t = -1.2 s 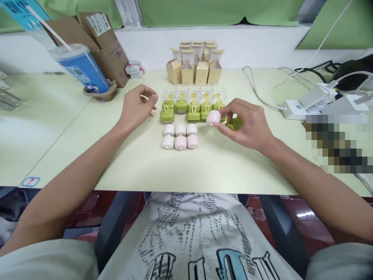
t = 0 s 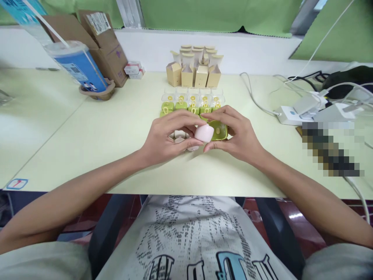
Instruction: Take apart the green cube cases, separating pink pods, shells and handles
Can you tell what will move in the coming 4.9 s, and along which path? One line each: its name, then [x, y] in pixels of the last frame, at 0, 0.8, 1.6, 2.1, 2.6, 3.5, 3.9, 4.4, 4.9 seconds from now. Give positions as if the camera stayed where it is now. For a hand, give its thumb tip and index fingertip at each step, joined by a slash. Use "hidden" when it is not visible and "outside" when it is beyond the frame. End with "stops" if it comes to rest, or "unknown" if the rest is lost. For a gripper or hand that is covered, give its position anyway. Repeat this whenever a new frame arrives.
pink pod: [204, 133] [204, 135] [199, 133] [200, 135] [197, 134] [200, 122] [206, 115] hidden hidden
green cube case with loop handle: [219, 131] [214, 134] [206, 125] [208, 124] [206, 126] [209, 123] [216, 116] [188, 99] [181, 111]
left hand: [206, 147]/[207, 129] [208, 157]/[207, 129] [204, 149]/[208, 130] [203, 148]/[206, 128] [205, 142]/[202, 131] [203, 142]/[206, 116] [205, 139]/[207, 105] [164, 96]/[148, 92] [168, 104]/[163, 104]
right hand: [200, 154]/[198, 117] [198, 150]/[198, 121] [201, 142]/[205, 126] [203, 145]/[206, 136] [202, 145]/[204, 139] [198, 136]/[204, 114] [207, 129]/[214, 108] [185, 116]/[188, 96] [176, 123]/[180, 109]

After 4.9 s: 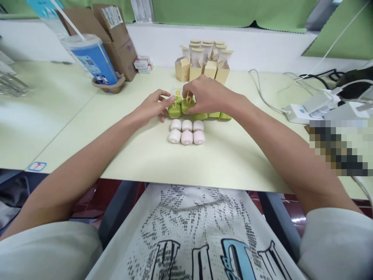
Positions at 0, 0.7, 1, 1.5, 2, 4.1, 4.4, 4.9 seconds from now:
green cube case with loop handle: [201, 116] [201, 116] [201, 116] [201, 116] [201, 116] [259, 119] [256, 122] [255, 112]
green cube case with loop handle: hidden hidden hidden hidden [201, 105] [251, 113] [248, 116] [244, 115]
left hand: [176, 97]/[171, 98] [181, 104]/[171, 97] [181, 104]/[170, 95] [180, 101]/[170, 96] [171, 88]/[168, 96] [187, 112]/[186, 113] [187, 104]/[185, 104] [191, 94]/[183, 99]
right hand: [182, 117]/[187, 103] [186, 118]/[188, 108] [180, 120]/[188, 104] [190, 116]/[187, 109] [197, 99]/[195, 97] [251, 111]/[258, 111] [254, 115]/[257, 115] [255, 105]/[262, 106]

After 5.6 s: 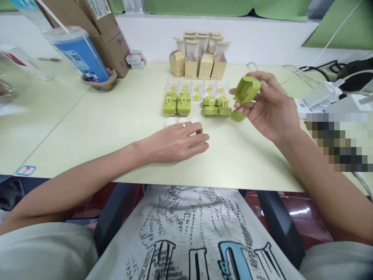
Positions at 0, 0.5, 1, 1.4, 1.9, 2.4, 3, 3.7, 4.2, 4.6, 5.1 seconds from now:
pink pod: [198, 127] [202, 117] [207, 124] [204, 123] [203, 124] [198, 120] [202, 132] [201, 131] [202, 126] stops
green cube case with loop handle: [247, 89] [218, 113] [217, 118] [217, 122] [214, 124] [207, 117] [209, 122] [207, 122] [210, 121] stops
left hand: [200, 144]/[201, 145] [202, 129]/[210, 109] [205, 134]/[216, 114] [206, 133]/[212, 116] [206, 133]/[203, 116] [207, 138]/[207, 116] [211, 148]/[211, 128] [209, 143]/[206, 130] [210, 148]/[210, 123] [209, 143]/[204, 130] [208, 146]/[209, 124]
right hand: [253, 86]/[249, 79] [220, 126]/[219, 102] [224, 116]/[208, 112] [221, 127]/[208, 113] [217, 130]/[201, 119] [207, 135]/[207, 112] [204, 145]/[210, 134] [204, 144]/[208, 132] [204, 141]/[206, 130] [205, 142]/[207, 132] [203, 140]/[204, 128]

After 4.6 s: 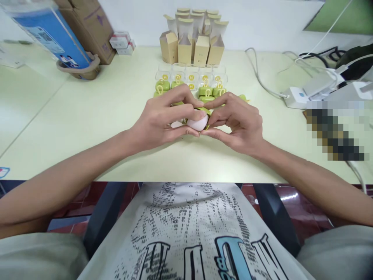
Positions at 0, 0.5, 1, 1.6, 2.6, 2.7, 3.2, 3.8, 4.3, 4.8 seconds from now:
pink pod: [198, 121] [196, 119] [195, 113] [217, 84] hidden hidden hidden hidden hidden hidden
green cube case with loop handle: [206, 114] [207, 112] [206, 116] [228, 86] [191, 86] [192, 87] [191, 88] [191, 88] [192, 96] [190, 96]
left hand: [205, 136]/[199, 121] [204, 139]/[205, 114] [204, 133]/[197, 107] [189, 103]/[194, 91] [157, 87]/[155, 84] [157, 88]/[155, 84] [154, 88]/[155, 84] [154, 87]/[154, 83] [155, 87]/[153, 82] [159, 85]/[154, 83]
right hand: [200, 135]/[203, 123] [199, 133]/[199, 119] [196, 141]/[194, 104] [217, 103]/[223, 78] [194, 93]/[190, 85] [195, 93]/[190, 86] [189, 90]/[184, 87] [188, 89]/[183, 86] [185, 86]/[177, 79] [195, 103]/[192, 96]

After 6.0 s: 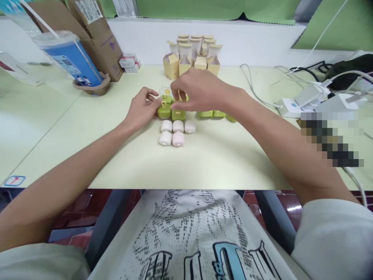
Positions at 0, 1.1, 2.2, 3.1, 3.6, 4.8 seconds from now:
left hand: [163, 98]/[158, 97] [169, 102]/[162, 106] [163, 105]/[163, 106] [159, 100]/[160, 100] [168, 93]/[158, 97] [165, 116]/[164, 115]
right hand: [175, 105]/[178, 105] [179, 104]/[179, 110] [185, 102]/[181, 109] [179, 94]/[176, 97] [173, 90]/[173, 94] [184, 111]/[183, 112]

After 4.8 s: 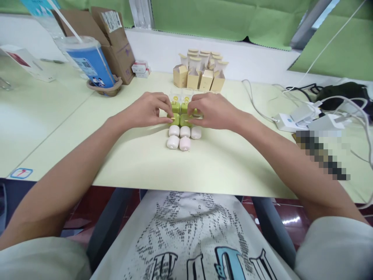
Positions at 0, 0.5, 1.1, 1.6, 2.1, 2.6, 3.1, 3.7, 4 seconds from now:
green cube case with loop handle: [236, 126] [236, 126] [236, 126] [236, 126] [236, 125] [225, 115] [225, 125] [217, 124] [210, 121]
pale pink pod: [196, 133] [196, 133] [196, 133] [196, 133] [201, 128] [207, 121] [211, 127] [207, 131] [206, 129]
left hand: [173, 121]/[171, 120] [174, 111]/[171, 113] [176, 108]/[173, 108] [180, 108]/[176, 106] [195, 134]/[196, 135] [206, 122]/[210, 115] [209, 133]/[207, 121] [212, 143]/[207, 119] [213, 136]/[213, 121]
right hand: [191, 119]/[190, 119] [191, 110]/[186, 115] [191, 108]/[185, 111] [204, 91]/[201, 93] [229, 134]/[232, 119] [225, 128]/[229, 105] [218, 141]/[213, 114] [209, 145]/[202, 114] [215, 136]/[215, 122]

